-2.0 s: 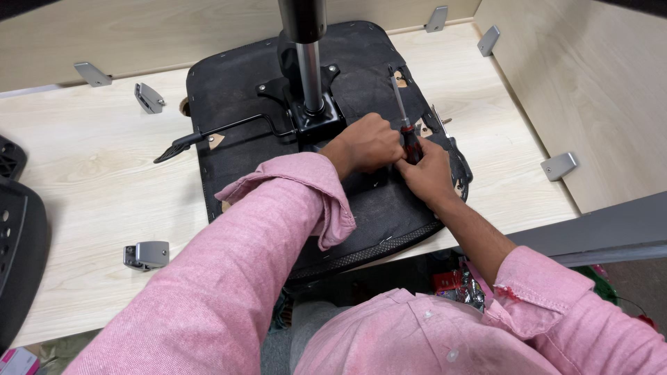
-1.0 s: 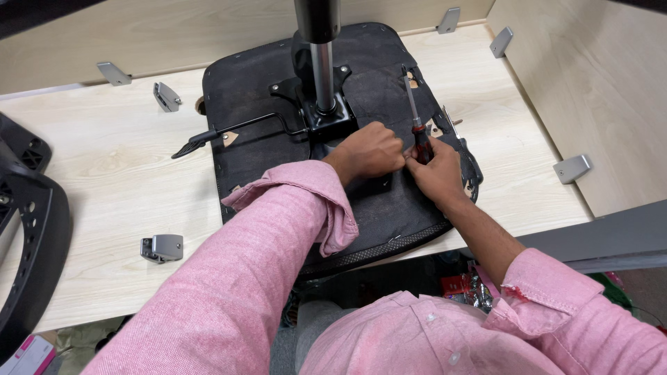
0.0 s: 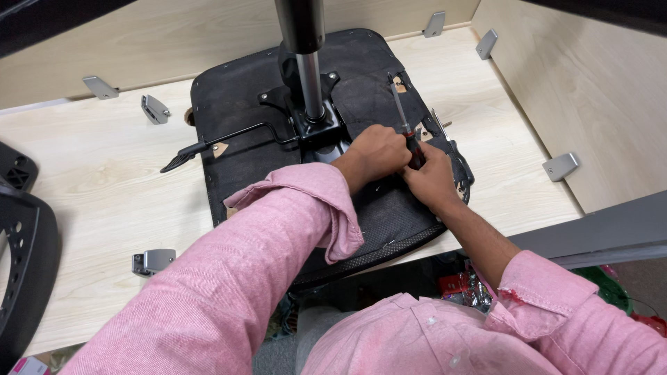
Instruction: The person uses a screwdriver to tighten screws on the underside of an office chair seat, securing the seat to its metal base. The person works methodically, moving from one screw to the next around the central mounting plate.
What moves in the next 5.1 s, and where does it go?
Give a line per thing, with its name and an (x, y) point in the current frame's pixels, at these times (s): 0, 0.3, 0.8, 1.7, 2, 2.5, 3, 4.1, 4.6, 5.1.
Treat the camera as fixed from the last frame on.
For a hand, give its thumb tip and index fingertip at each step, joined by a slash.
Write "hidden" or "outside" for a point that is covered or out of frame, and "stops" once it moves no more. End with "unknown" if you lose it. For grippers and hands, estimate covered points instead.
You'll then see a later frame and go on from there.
red and black screwdriver: (409, 132) (413, 128) (415, 128) (410, 134) (410, 133) (412, 133) (409, 133) (401, 144) stops
left hand: (393, 157)/(388, 159) (403, 156)/(400, 157) (398, 157)/(392, 159) (387, 162)/(381, 163) (384, 166)/(374, 168) (377, 162)/(368, 166) (377, 166)/(362, 169) (368, 177)/(369, 157) stops

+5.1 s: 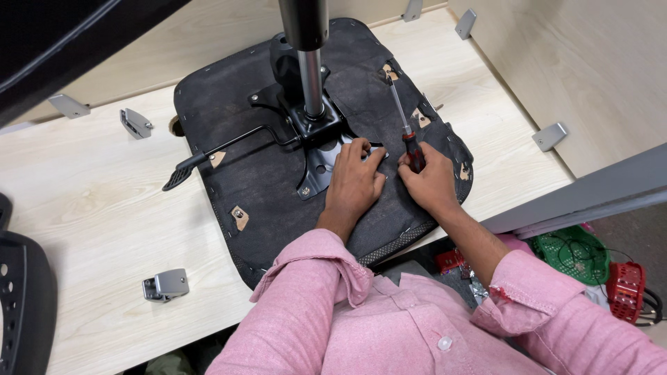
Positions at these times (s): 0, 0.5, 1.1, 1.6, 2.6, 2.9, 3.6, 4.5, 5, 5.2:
red and black screwdriver: (409, 135) (418, 113) (417, 111) (432, 120) (419, 123) (422, 123) (423, 120) (402, 111) (411, 113) (403, 114)
left hand: (379, 176)/(383, 149) (378, 173)/(379, 147) (373, 173)/(378, 150) (373, 173)/(376, 152) (372, 166)/(374, 151) (372, 168)/(374, 151) (371, 167)/(374, 151) (371, 165)/(376, 147) (372, 166)/(376, 147) (374, 171)/(375, 148)
right hand: (402, 163)/(406, 163) (414, 135)/(416, 138) (450, 84)/(461, 72) (465, 86)/(481, 72) (436, 97)/(461, 67) (452, 96)/(461, 57) (444, 85)/(457, 57) (417, 81)/(416, 43) (422, 76)/(427, 49) (406, 86)/(431, 36)

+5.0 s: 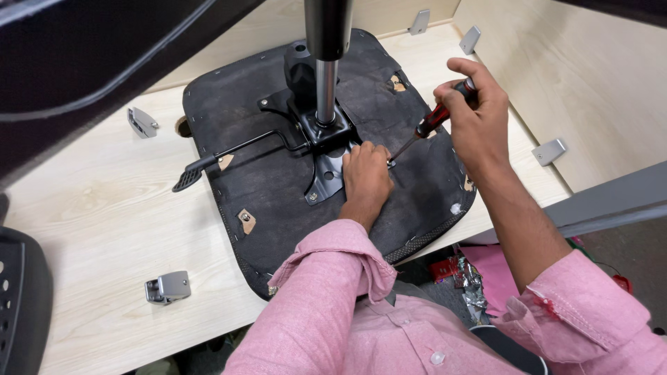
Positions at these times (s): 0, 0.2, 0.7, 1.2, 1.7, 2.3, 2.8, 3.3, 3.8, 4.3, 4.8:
red and black screwdriver: (427, 124) (420, 125) (427, 127) (470, 138) (441, 148) (434, 152) stops
left hand: (381, 174)/(386, 156) (382, 179)/(385, 157) (383, 180)/(384, 157) (393, 162)/(391, 158) (400, 160)/(390, 164) (398, 160)/(389, 164) (392, 160)/(386, 166) (394, 153)/(395, 158) (395, 156)/(391, 160) stops
right hand: (441, 89)/(446, 63) (425, 98)/(452, 51) (442, 104)/(451, 73) (501, 123)/(520, 121) (474, 142)/(481, 146) (465, 142)/(477, 140) stops

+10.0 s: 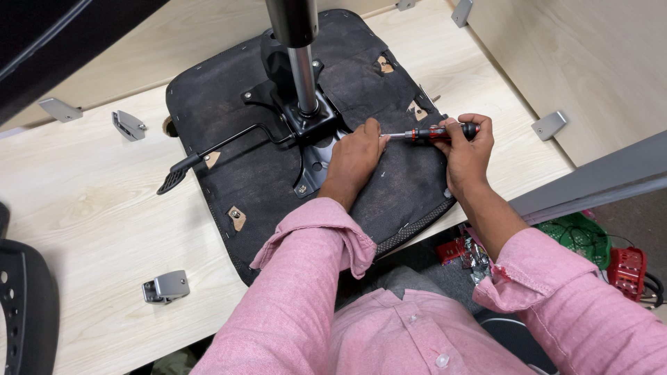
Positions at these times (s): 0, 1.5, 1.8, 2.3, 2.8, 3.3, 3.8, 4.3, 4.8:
red and black screwdriver: (417, 134) (449, 121) (438, 121) (426, 123) (419, 120) (411, 108) (416, 106) (419, 109) (420, 112)
left hand: (388, 137)/(373, 134) (386, 148)/(383, 139) (385, 147)/(382, 139) (386, 148)/(383, 139) (379, 150)/(379, 136) (380, 149)/(379, 137) (379, 150)/(378, 136) (382, 151)/(381, 144) (386, 151)/(380, 145)
right hand: (450, 120)/(460, 117) (486, 95)/(505, 83) (463, 93)/(479, 78) (445, 98)/(457, 80) (429, 97)/(444, 81) (423, 95)/(445, 33) (441, 79)/(445, 34) (439, 79)/(467, 35) (437, 86)/(460, 47)

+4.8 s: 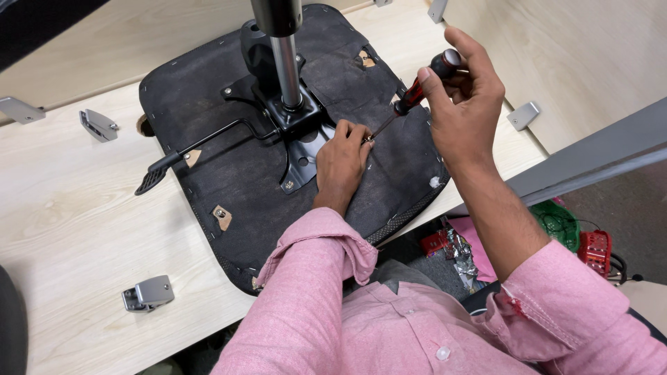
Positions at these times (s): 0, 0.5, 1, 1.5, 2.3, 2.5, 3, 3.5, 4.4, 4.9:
red and black screwdriver: (407, 101) (418, 102) (422, 103) (417, 104) (408, 108) (412, 110) (440, 113) (442, 117) (455, 176) (457, 179)
small metal screw: (370, 139) (368, 137) (368, 138) (367, 138) (368, 138) hidden hidden hidden hidden (427, 108)
left hand: (373, 143)/(366, 137) (369, 141)/(361, 135) (368, 142)/(368, 135) (372, 141)/(362, 141) (368, 141)/(364, 136) (370, 142)/(363, 137) (361, 140)/(355, 135) (367, 141)/(358, 146) (389, 98)/(387, 95) (424, 106)/(419, 103)
right hand: (424, 74)/(445, 35) (441, 80)/(469, 39) (453, 78)/(482, 38) (438, 82)/(472, 36) (431, 92)/(442, 49) (436, 93)/(450, 51) (473, 93)/(493, 58) (477, 96)/(496, 67) (447, 111)/(447, 101) (436, 121)/(433, 124)

